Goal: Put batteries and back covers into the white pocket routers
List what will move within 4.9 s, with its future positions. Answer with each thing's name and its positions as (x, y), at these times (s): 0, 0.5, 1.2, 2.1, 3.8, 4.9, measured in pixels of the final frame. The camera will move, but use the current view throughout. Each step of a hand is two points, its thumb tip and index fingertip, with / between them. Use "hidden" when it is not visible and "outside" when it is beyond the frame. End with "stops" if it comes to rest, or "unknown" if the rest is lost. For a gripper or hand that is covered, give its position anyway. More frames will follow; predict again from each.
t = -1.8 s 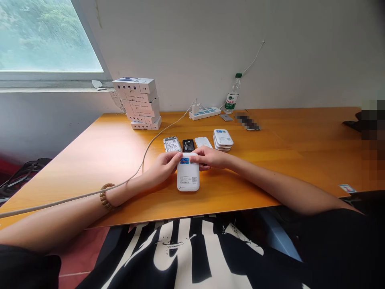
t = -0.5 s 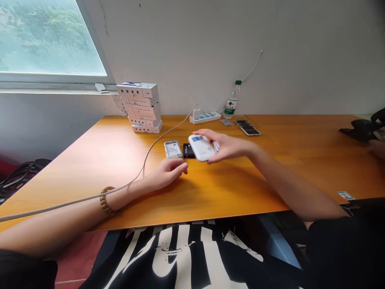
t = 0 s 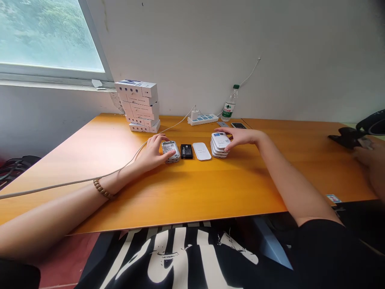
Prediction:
white pocket router: (171, 150) (171, 150) (189, 193) (187, 178) stops
black battery: (186, 151) (186, 151) (186, 150) (188, 167) (185, 173) (186, 174)
white back cover: (202, 151) (202, 151) (202, 151) (202, 151) (202, 151) (189, 157)
left hand: (175, 151)/(170, 142) (177, 161)/(172, 145) (190, 214)/(196, 181) (192, 197)/(188, 156) (191, 195)/(189, 166) (191, 199)/(190, 155)
right hand: (225, 151)/(213, 130) (223, 149)/(213, 130) (185, 158)/(179, 149) (189, 177)/(186, 165) (191, 186)/(189, 189) (195, 154)/(191, 155)

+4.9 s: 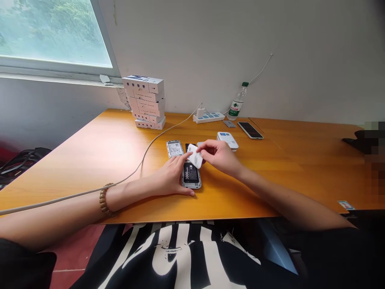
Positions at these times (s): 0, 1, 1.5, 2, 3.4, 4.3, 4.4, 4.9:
white pocket router: (191, 177) (191, 178) (189, 175) (191, 175) (193, 178) (192, 154) (191, 152) (188, 149)
white back cover: (195, 156) (191, 169) (190, 171) (191, 173) (193, 178) (192, 154) (191, 153) (188, 149)
left hand: (195, 197)/(195, 153) (194, 196)/(194, 154) (193, 194)/(195, 158) (193, 194)/(194, 162) (191, 159)/(187, 173) (192, 162)/(182, 173) (192, 160)/(181, 171) (191, 159)/(182, 169)
right hand: (200, 152)/(197, 153) (205, 176)/(202, 175) (198, 185)/(198, 182) (192, 171)/(194, 169) (191, 160)/(198, 169) (191, 166)/(191, 168) (190, 165)/(192, 167) (188, 167)/(191, 134)

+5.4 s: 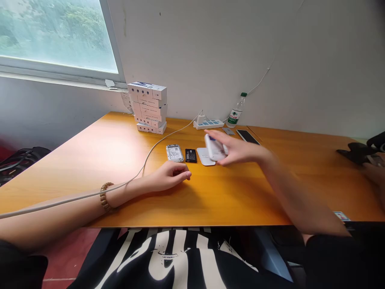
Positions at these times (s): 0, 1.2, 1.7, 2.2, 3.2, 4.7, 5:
white pocket router: (215, 148) hidden (227, 145) stops
white pocket router: (174, 153) (175, 154) (180, 163) (183, 166) stops
black battery: (191, 156) (191, 156) (193, 161) (183, 162) (184, 163) hidden hidden
white back cover: (215, 148) hidden (227, 145) stops
white back cover: (205, 157) (205, 157) (205, 157) (205, 157) (197, 158) (183, 164) (183, 164)
left hand: (191, 174)/(187, 181) (179, 163)/(174, 145) (182, 179)/(183, 152) (188, 181)/(185, 144) (188, 180)/(187, 156) (186, 176)/(185, 157) (185, 178)/(184, 158)
right hand: (217, 163)/(203, 133) (203, 152)/(198, 134) (195, 168)/(189, 155) (185, 169)/(181, 157) (192, 161)/(191, 163) (188, 162)/(192, 163) (191, 153)/(193, 155)

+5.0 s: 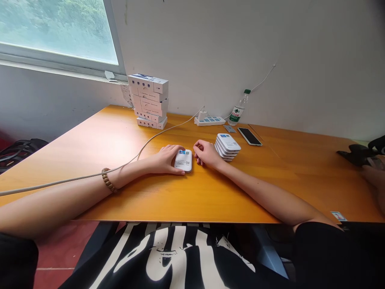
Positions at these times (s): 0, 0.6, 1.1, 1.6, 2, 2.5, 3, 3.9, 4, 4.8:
white pocket router: (183, 161) (183, 165) (185, 165) (184, 167) (189, 164) (187, 148) (190, 145) (232, 139) stops
white back cover: (183, 160) (183, 164) (185, 164) (184, 166) (189, 164) (187, 148) (190, 144) (232, 138) stops
left hand: (185, 174)/(184, 154) (183, 180)/(185, 158) (187, 158)/(187, 150) (185, 151)/(185, 162) (187, 152)/(186, 162) (187, 154)/(187, 161) (187, 152)/(182, 163) (188, 156)/(182, 165) stops
right hand: (192, 149)/(194, 151) (186, 152)/(190, 155) (187, 150)/(191, 160) (187, 152)/(191, 162) (190, 148)/(196, 161) (183, 160)/(188, 165) (191, 142)/(196, 149) (231, 135)/(240, 141) (231, 136)/(240, 142) (231, 129)/(231, 138)

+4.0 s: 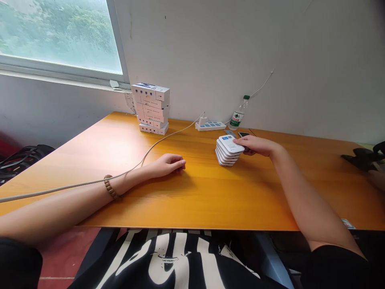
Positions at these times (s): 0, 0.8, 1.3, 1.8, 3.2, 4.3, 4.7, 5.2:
white pocket router: (231, 144) (230, 145) (217, 146) (190, 150) (193, 143) (194, 140) stops
white back cover: (231, 144) (230, 144) (217, 145) (190, 149) (193, 142) (194, 139) stops
stack of white pocket routers: (227, 155) (228, 154) (214, 154) (188, 158) (192, 152) (192, 148) stops
left hand: (188, 162)/(183, 170) (188, 163)/(183, 171) (184, 153)/(180, 162) (183, 155)/(182, 147) (186, 163)/(187, 146) (176, 145)/(176, 143) stops
right hand: (230, 141)/(240, 147) (231, 134)/(231, 143) (211, 141)/(212, 147) (182, 146)/(184, 152) (194, 165)/(191, 146) (209, 149)/(205, 145) stops

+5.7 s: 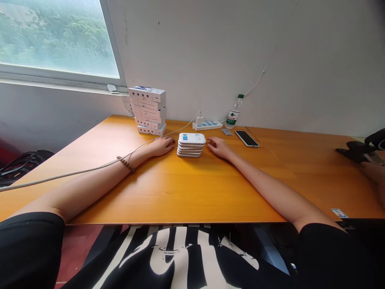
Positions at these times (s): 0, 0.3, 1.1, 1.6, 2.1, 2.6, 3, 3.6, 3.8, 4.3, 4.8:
white pocket router: (192, 139) (190, 139) (189, 151) (184, 169) (186, 167) (186, 169) (186, 168) (184, 167) (183, 166) (184, 173) (186, 177)
white back cover: (192, 138) (190, 139) hidden hidden hidden hidden hidden (189, 166) (191, 166) (213, 166) hidden
left hand: (175, 146)/(175, 144) (178, 149)/(183, 140) (190, 145)/(183, 135) (190, 167)/(186, 155) (194, 172)/(187, 156) (195, 171)/(189, 160) (194, 170)/(189, 159) (193, 168)/(188, 159) (191, 171)/(188, 157) (187, 171)/(187, 159) (189, 195)/(191, 160)
right hand: (208, 142)/(205, 139) (198, 142)/(193, 131) (186, 161)/(184, 146) (189, 191)/(177, 157) (194, 184)/(179, 153) (195, 184)/(176, 154) (191, 183)/(178, 151) (190, 175)/(177, 153) (191, 164)/(181, 158) (216, 165)/(217, 163) (189, 166)/(187, 165)

